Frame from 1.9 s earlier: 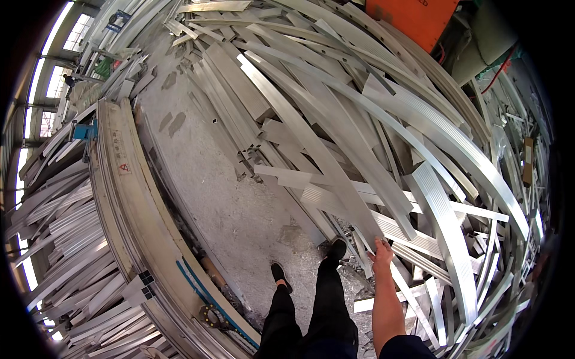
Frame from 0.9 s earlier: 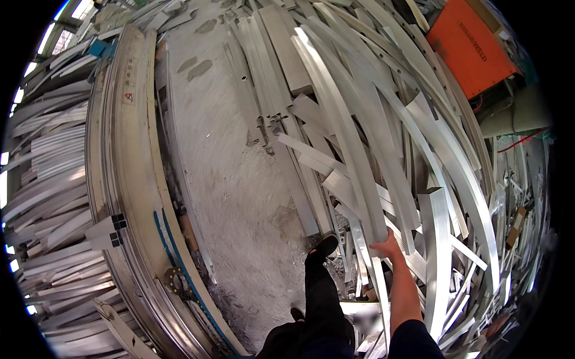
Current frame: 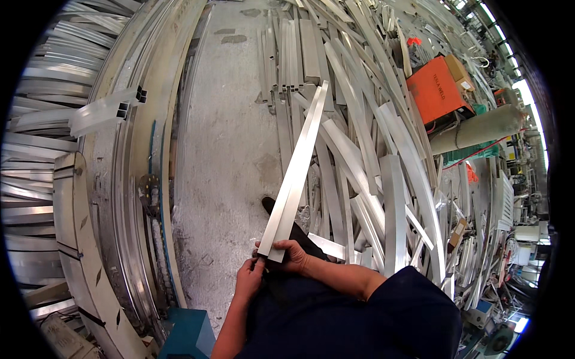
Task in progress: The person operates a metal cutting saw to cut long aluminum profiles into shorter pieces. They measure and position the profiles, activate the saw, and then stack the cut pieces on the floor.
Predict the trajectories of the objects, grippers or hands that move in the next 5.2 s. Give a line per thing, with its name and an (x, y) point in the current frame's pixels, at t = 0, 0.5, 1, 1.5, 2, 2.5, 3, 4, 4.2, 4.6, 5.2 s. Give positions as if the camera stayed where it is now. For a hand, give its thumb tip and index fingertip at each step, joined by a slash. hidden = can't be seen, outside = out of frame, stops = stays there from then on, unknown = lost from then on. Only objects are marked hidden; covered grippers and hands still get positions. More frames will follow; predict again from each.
pair of long aluminum rectangular tubes: (299, 169) (333, 173) (370, 170) (374, 141) (383, 117) (361, 112) (358, 89) (299, 305) (278, 323) (208, 352) outside
small dark tape measure with yellow tape: (254, 264) (283, 260) (325, 233) (333, 201) (337, 177) (332, 187) (326, 200) outside outside outside outside
left hand: (264, 258)/(262, 259) (290, 265)/(287, 255) (341, 223)/(336, 229) (352, 235)/(347, 233) (345, 183)/(333, 181) (263, 247)/(246, 246) (338, 200)/(325, 199) outside outside outside outside
right hand: (277, 245)/(259, 244) (313, 245)/(296, 242) (350, 259)/(346, 249) (359, 277)/(359, 266) (374, 191)/(380, 187) (364, 172)/(375, 163) (353, 161)/(348, 163) (332, 229)/(316, 231) (313, 247)/(300, 241) (214, 301)/(196, 285) outside

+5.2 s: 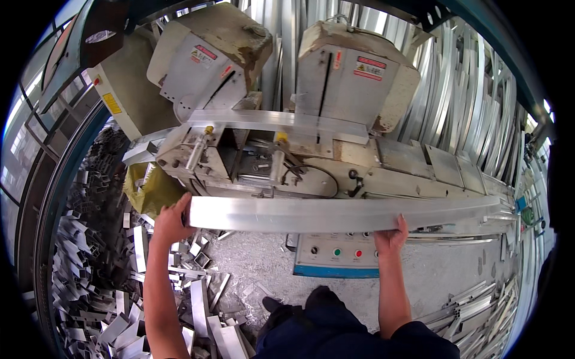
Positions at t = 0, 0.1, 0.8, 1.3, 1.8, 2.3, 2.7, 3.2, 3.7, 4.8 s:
pair of long aluminum rectangular tubes: (355, 215) (329, 193) (319, 154) (334, 157) (390, 177) (422, 175) (414, 177) (421, 174) stops
small dark tape measure with yellow tape: (185, 216) (172, 198) (160, 154) (163, 156) (262, 203) (340, 191) (291, 214) (276, 230) (276, 231) (277, 238)
left hand: (194, 231)/(188, 194) (179, 211)/(173, 177) (161, 170)/(165, 144) (164, 174)/(168, 148) (267, 220)/(267, 191) (341, 202)/(337, 176) (299, 222)/(296, 213) (284, 240)/(283, 234) (284, 242)/(283, 236) (279, 250)/(287, 226)
right hand: (403, 216)/(396, 207) (383, 195)/(377, 187) (326, 165)/(319, 166) (333, 165)/(332, 165) (368, 185)/(371, 186) (358, 193)/(357, 189) (344, 207)/(343, 207) (351, 183)/(366, 196) (354, 177)/(368, 190) (268, 243)/(277, 230)

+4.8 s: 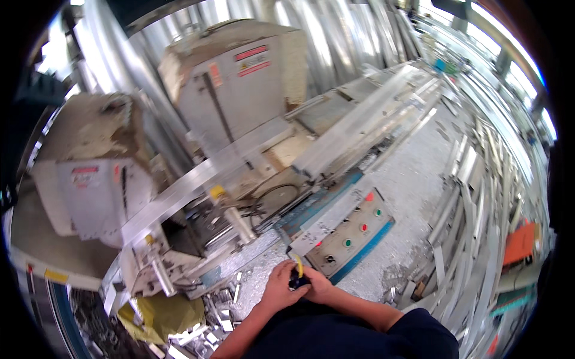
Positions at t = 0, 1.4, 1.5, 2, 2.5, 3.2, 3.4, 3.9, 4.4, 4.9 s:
small dark tape measure with yellow tape: (297, 279) (339, 277) (340, 275) (342, 267) (345, 264) (344, 270) (344, 267) (353, 266) (371, 235) (369, 232)
left hand: (308, 286)/(295, 264) (190, 206)/(177, 183) (191, 205)/(179, 180) (193, 202)/(182, 178) (193, 201)/(183, 178) (192, 207)/(184, 187) (226, 267)/(213, 254) (295, 349)/(291, 346) (288, 327)/(286, 325) (286, 311)/(280, 307)
right hand: (294, 288)/(290, 273) (336, 274)/(342, 265) (336, 273)/(342, 265) (338, 260)/(348, 262) (342, 252)/(347, 257) (340, 253)/(354, 239) (341, 252)/(352, 238) (345, 255)/(348, 244) (371, 226)/(374, 215) (370, 225)/(373, 222)

